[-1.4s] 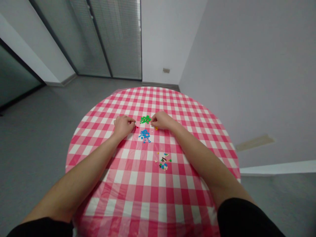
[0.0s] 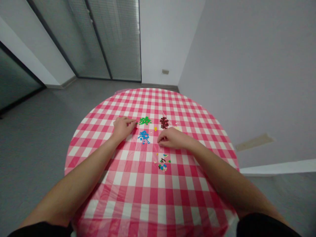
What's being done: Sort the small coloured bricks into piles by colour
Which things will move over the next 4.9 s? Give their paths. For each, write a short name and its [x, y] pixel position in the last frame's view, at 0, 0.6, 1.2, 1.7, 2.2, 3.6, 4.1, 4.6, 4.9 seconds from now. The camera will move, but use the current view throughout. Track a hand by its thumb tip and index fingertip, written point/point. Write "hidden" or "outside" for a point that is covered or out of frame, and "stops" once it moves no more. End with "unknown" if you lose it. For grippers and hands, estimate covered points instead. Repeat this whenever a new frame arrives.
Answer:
small cream brick: [157, 153] [159, 150] [175, 131] [175, 131] hidden hidden hidden hidden hidden
small yellow brick: hidden hidden [157, 154] [158, 155] [157, 139] [157, 137] [155, 135] [158, 131] [157, 130]
small cream brick: [155, 162] [155, 162] [155, 162] [155, 162] [155, 162] [155, 162] [155, 162] [157, 155] [155, 139]
left hand: [135, 121]/[136, 120] [150, 137]/[151, 136] [152, 141]/[153, 141] [159, 155]/[159, 156] [157, 139]/[156, 140] [146, 136]/[148, 137] [154, 161]/[156, 159] [157, 153]/[157, 156] [154, 138]/[155, 142]
right hand: [161, 143]/[158, 145] [161, 150]/[160, 152] [176, 132]/[176, 136] [176, 131]/[177, 135] [158, 142]/[156, 141] [159, 140]/[156, 139] [159, 139]/[155, 135] [161, 136]/[157, 132] [158, 140]/[155, 139]

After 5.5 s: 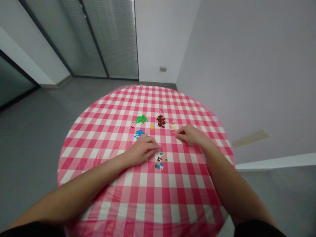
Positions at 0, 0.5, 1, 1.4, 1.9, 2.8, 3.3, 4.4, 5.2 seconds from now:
small green brick: [161, 154] [161, 154] [160, 153] [159, 151] [159, 145] [134, 123] [135, 123] [134, 122] hidden
left hand: [158, 150]/[162, 151] [159, 155]/[165, 156] [158, 153]/[160, 154] [157, 153]/[159, 153] [158, 146]/[158, 148] [132, 122]/[132, 124] [131, 123]/[135, 122] [157, 145]/[155, 145] [148, 146]/[147, 149]
right hand: [177, 136]/[180, 141] [179, 132]/[178, 134] [167, 153]/[164, 152] [172, 143]/[170, 145] [162, 142]/[159, 143] [160, 151]/[158, 154] [159, 148]/[157, 151] [160, 144]/[157, 146] [175, 132]/[176, 136]

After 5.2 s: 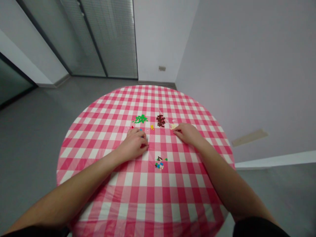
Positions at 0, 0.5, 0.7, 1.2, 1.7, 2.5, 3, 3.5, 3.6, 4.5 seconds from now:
small green brick: [166, 159] [166, 158] [164, 145] [155, 138] [132, 121] [133, 121] [134, 122] [133, 122] hidden hidden
small brown brick: [159, 158] [159, 158] [159, 158] [159, 158] [159, 158] [157, 155] [160, 133] hidden hidden hidden
small brown brick: [161, 159] [161, 159] [161, 159] [161, 159] [161, 159] [161, 159] [161, 159] [161, 159] [161, 159] [166, 134]
left hand: [148, 146]/[147, 148] [145, 143]/[142, 145] [151, 143]/[149, 144] [153, 140]/[153, 140] [129, 121]/[130, 121] [130, 121]/[131, 121] [131, 122]/[133, 122] [154, 156]/[157, 161] [151, 156]/[154, 160] [151, 156]/[155, 159]
right hand: [175, 131]/[175, 135] [169, 161]/[167, 161] [163, 146]/[163, 149] [155, 139]/[152, 140] [161, 159]/[157, 160] [159, 154]/[155, 157] [164, 132]/[161, 132] [161, 140]/[157, 141] [160, 153]/[157, 155] [168, 135]/[167, 137]

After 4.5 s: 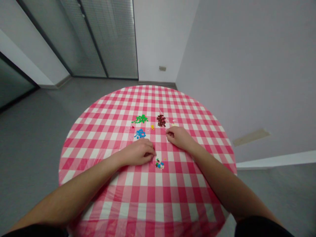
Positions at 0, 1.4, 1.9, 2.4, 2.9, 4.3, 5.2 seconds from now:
small green brick: [157, 159] [156, 142] [155, 141] [133, 122] [134, 122] hidden hidden
small cream brick: hidden hidden hidden [156, 160] [156, 158] [175, 134] [176, 133]
small brown brick: hidden [157, 160] [157, 160] [157, 160] [157, 160] [157, 160] [159, 149]
left hand: [152, 156]/[156, 159] [154, 142]/[156, 144] [154, 140]/[154, 143] [132, 121]/[131, 124] [132, 123]/[131, 126] [139, 128]/[140, 128] [154, 157]/[155, 159]
right hand: [169, 135]/[167, 137] [159, 138]/[156, 138] [156, 141]/[154, 142] [160, 160]/[155, 162] [159, 159]/[157, 161] [179, 134]/[180, 138] [160, 149]/[158, 151]

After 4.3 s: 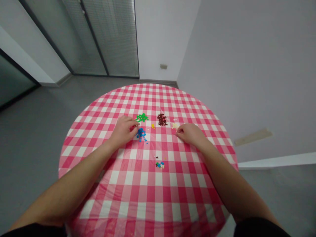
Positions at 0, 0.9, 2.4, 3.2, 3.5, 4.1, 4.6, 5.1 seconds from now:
small brown brick: [157, 157] [159, 148] [163, 128] stops
small pale pink brick: [157, 160] [156, 156] [155, 139] [179, 120] [179, 120] [177, 118] hidden hidden
small green brick: hidden hidden [157, 163] [157, 163] [157, 163] [158, 163] [157, 157] [135, 120]
left hand: [139, 127]/[140, 127] [154, 156]/[155, 158] [155, 140]/[154, 140] [157, 146]/[155, 148] [156, 149]/[156, 150] [158, 167]/[159, 165] [158, 157]/[158, 158] [134, 121]/[133, 117]
right hand: [180, 133]/[181, 137] [161, 148]/[159, 150] [155, 141]/[153, 142] [180, 120]/[179, 121] [181, 121]/[179, 120] [179, 119]/[177, 118] [170, 128]/[167, 127] [161, 144]/[159, 146]

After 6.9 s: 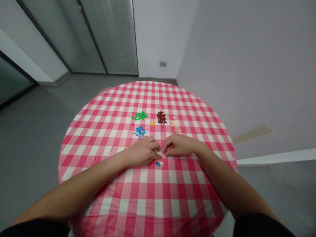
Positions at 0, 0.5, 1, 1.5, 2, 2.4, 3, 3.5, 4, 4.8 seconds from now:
small yellow brick: [163, 156] [157, 139] [159, 138] [157, 136] [156, 134] [153, 127] stops
small blue brick: [160, 159] [150, 144] [149, 144] [148, 144] [148, 143] hidden hidden hidden hidden hidden
blue brick: [159, 164] [159, 164] [159, 164] [159, 164] [159, 164] [159, 164] hidden hidden [159, 164] [139, 144]
left hand: [156, 157]/[161, 159] [148, 145]/[153, 147] [148, 145]/[151, 147] [147, 146]/[150, 148] [148, 144]/[150, 146] [155, 162]/[159, 161] [161, 163]/[159, 162] [161, 165]/[161, 165] [160, 167]/[162, 165] [138, 144]/[137, 149]
right hand: [167, 154]/[163, 155] [157, 139]/[155, 140] [160, 139]/[158, 140] [159, 137]/[158, 140] [159, 137]/[155, 136] [159, 132]/[154, 130] [160, 133]/[154, 129] [160, 134]/[154, 130] [161, 134]/[155, 129] [159, 160]/[156, 163]

